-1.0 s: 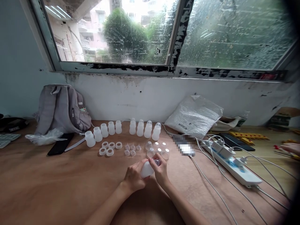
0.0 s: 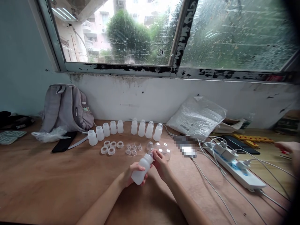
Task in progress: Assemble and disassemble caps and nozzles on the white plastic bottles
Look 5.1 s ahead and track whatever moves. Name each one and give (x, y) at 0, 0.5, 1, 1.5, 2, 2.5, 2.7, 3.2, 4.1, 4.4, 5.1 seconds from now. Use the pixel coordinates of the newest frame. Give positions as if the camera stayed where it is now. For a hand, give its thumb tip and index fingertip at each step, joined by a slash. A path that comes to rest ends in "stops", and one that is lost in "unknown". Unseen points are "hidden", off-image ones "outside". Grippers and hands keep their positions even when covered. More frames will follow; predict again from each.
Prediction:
white plastic bottle: (141, 172) (141, 173) (142, 172) (137, 158) (129, 125) (128, 127) stops
white screw ring: (148, 159) (149, 160) (152, 157) (152, 158) (150, 159) (146, 163) (146, 163) (142, 161) (134, 163) stops
clear silicone nipple: (151, 154) (153, 156) (155, 153) (153, 154) (152, 156) (147, 161) (146, 161) (144, 163) (135, 161) stops
left hand: (144, 168)/(151, 166) (144, 171)/(150, 168) (141, 159)/(151, 168) (140, 159)/(137, 147) (132, 125)/(129, 120) (131, 127)/(129, 123) (130, 127)/(129, 121) (133, 138)/(134, 132) (130, 167)/(136, 158) (135, 166)/(137, 158) (134, 166)/(138, 158)
right hand: (154, 153)/(153, 155) (154, 153)/(153, 155) (158, 151)/(155, 149) (156, 151)/(153, 149) (154, 153)/(151, 151) (148, 156)/(145, 157) (147, 156)/(145, 157) (145, 157)/(144, 158) (132, 164)/(135, 161) (134, 160)/(135, 162) (133, 163)/(138, 164)

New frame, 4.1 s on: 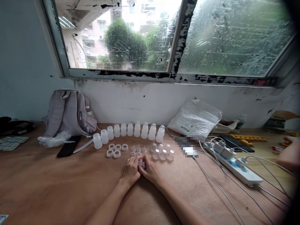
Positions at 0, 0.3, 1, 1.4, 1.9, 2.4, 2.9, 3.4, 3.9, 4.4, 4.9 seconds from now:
white plastic bottle: (137, 131) (137, 131) (137, 131) (137, 131) (137, 131) (137, 131) (137, 131) (137, 131) (138, 131) (133, 139) (136, 158)
white screw ring: (141, 164) (140, 164) (141, 165) (139, 164) (124, 153) stops
clear silicone nipple: (142, 162) (140, 163) (142, 164) (141, 163) (146, 155) stops
clear dome cap: (138, 123) (138, 123) (138, 123) (138, 123) (138, 123) (138, 123) (138, 123) (138, 123) (139, 123) (146, 138) hidden
white screw ring: (138, 126) (138, 126) (138, 126) (138, 126) (138, 126) (138, 126) (138, 126) (138, 126) (140, 131) (142, 138) (147, 156)
left hand: (137, 169)/(142, 159) (142, 168)/(143, 159) (141, 167)/(145, 159) (141, 167)/(143, 158) (125, 154)/(123, 146) (125, 155)/(118, 146) (125, 155)/(124, 147) (124, 154)/(121, 146) (124, 152)/(123, 146) (128, 152)/(123, 142) (137, 162)/(133, 151)
right hand: (139, 165)/(141, 162) (141, 161)/(142, 163) (140, 164)/(145, 165) (143, 161)/(145, 163) (147, 157)/(146, 154) (147, 156)/(146, 151) (147, 154)/(146, 151) (139, 134)/(139, 125) (136, 127)/(139, 122) (145, 139)/(146, 136) unknown

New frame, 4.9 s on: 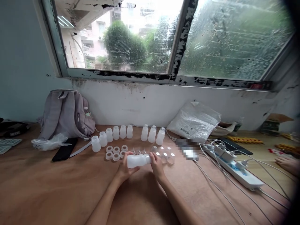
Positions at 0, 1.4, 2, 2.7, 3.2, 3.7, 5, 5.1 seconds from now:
white plastic bottle: (136, 161) (124, 151) (125, 151) (139, 161) (137, 165) (132, 159) (131, 153) (130, 153)
white screw ring: (148, 159) (130, 145) (132, 147) (148, 157) (148, 162) (141, 154) (142, 166) (141, 168)
clear silicone nipple: hidden (134, 143) (136, 144) (152, 156) (153, 161) (145, 153) (143, 161) (142, 162)
left hand: (138, 166)/(133, 155) (118, 151)/(122, 155) (122, 152)/(124, 154) (143, 168)/(137, 156) (138, 163)/(136, 166) (127, 155)/(130, 159) (133, 159)/(128, 152) (133, 159)/(126, 152)

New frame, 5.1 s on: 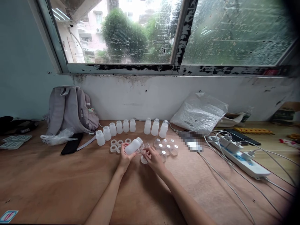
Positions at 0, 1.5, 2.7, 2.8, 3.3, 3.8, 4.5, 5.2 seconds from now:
white plastic bottle: (133, 146) (139, 127) stops
white screw ring: (144, 159) (143, 159) (141, 154) (141, 155) (139, 158) (138, 158) (104, 148) (106, 149)
clear silicone nipple: (146, 154) (144, 158) (143, 154) (143, 155) (140, 157) (141, 157) (139, 155) (138, 155)
left hand: (137, 152)/(129, 145) (145, 164)/(144, 155) (138, 159)/(141, 152) (139, 160)/(142, 152) (140, 161)/(142, 154) (139, 160)/(140, 154) (105, 149)/(102, 147) (119, 149)/(109, 142)
right hand: (144, 152)/(144, 151) (141, 125)/(139, 126) (141, 154)/(143, 153) (141, 155)/(143, 155) (141, 156)/(142, 158) (142, 155)/(143, 156) (141, 157)/(139, 152) (140, 156)/(138, 152)

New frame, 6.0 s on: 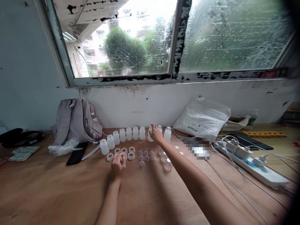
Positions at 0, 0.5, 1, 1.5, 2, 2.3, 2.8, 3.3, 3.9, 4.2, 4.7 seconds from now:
white plastic bottle: (150, 135) (144, 163) (143, 170) (140, 169) (141, 169) (142, 170) (144, 171) (138, 166) (137, 166) (137, 165) (141, 167)
clear dome cap: (152, 127) (155, 158) (156, 168) (154, 170) (155, 170) (156, 170) (158, 170) (167, 160) (179, 166) (177, 166) (176, 166)
white screw ring: (151, 145) (150, 159) (150, 169) (146, 169) (148, 169) (149, 170) (151, 170) (145, 164) (143, 163) (142, 162) (145, 164)
clear silicone nipple: hidden (154, 158) (154, 168) (151, 170) (153, 169) (154, 170) (155, 170) (149, 164) (146, 161) (145, 159) (148, 162)
left hand: (124, 156)/(125, 154) (145, 165)/(140, 155) (144, 169)/(145, 162) (141, 167)/(141, 163) (142, 168)/(142, 164) (144, 171)/(143, 165) (145, 176)/(145, 166) (139, 168)/(139, 162) (137, 168)/(138, 162) (138, 167)/(137, 161) (143, 169)/(141, 164)
right hand: (149, 131)/(151, 126) (150, 156)/(151, 153) (149, 164)/(152, 168) (149, 168)/(151, 169) (150, 168)/(151, 168) (152, 167)/(152, 168) (154, 167)/(154, 168) (161, 155)/(161, 162) (177, 165)/(179, 160) (171, 159)/(173, 156) (141, 160)/(146, 162)

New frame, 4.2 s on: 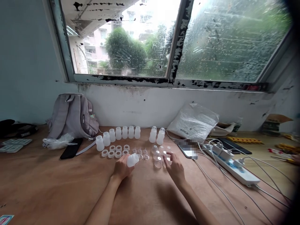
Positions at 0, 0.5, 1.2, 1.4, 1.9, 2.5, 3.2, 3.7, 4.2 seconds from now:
white plastic bottle: (131, 161) (134, 163) (135, 166) (133, 172) (128, 169) (131, 171) (127, 160) (127, 153) (142, 139)
white screw ring: (136, 158) (138, 160) (139, 161) (138, 162) (134, 157) (138, 159) (138, 167) (135, 171) (135, 171)
clear silicone nipple: (139, 156) (142, 159) (142, 158) (142, 158) (136, 152) (141, 154) (138, 162) (135, 170) (135, 170)
left hand: (131, 163)/(131, 158) (136, 165)/(135, 161) (137, 172)/(138, 165) (138, 176)/(140, 173) (130, 169)/(137, 169) (136, 168)/(141, 166) (130, 157)/(134, 154) (131, 156)/(126, 150) (134, 159)/(132, 157)
right hand: (163, 157)/(165, 154) (136, 156)/(140, 158) (136, 156)/(141, 159) (136, 158)/(140, 160) (142, 151)/(141, 152) (144, 151)/(141, 152) (137, 159)/(140, 161) (136, 160)/(137, 152) (142, 139)/(144, 136)

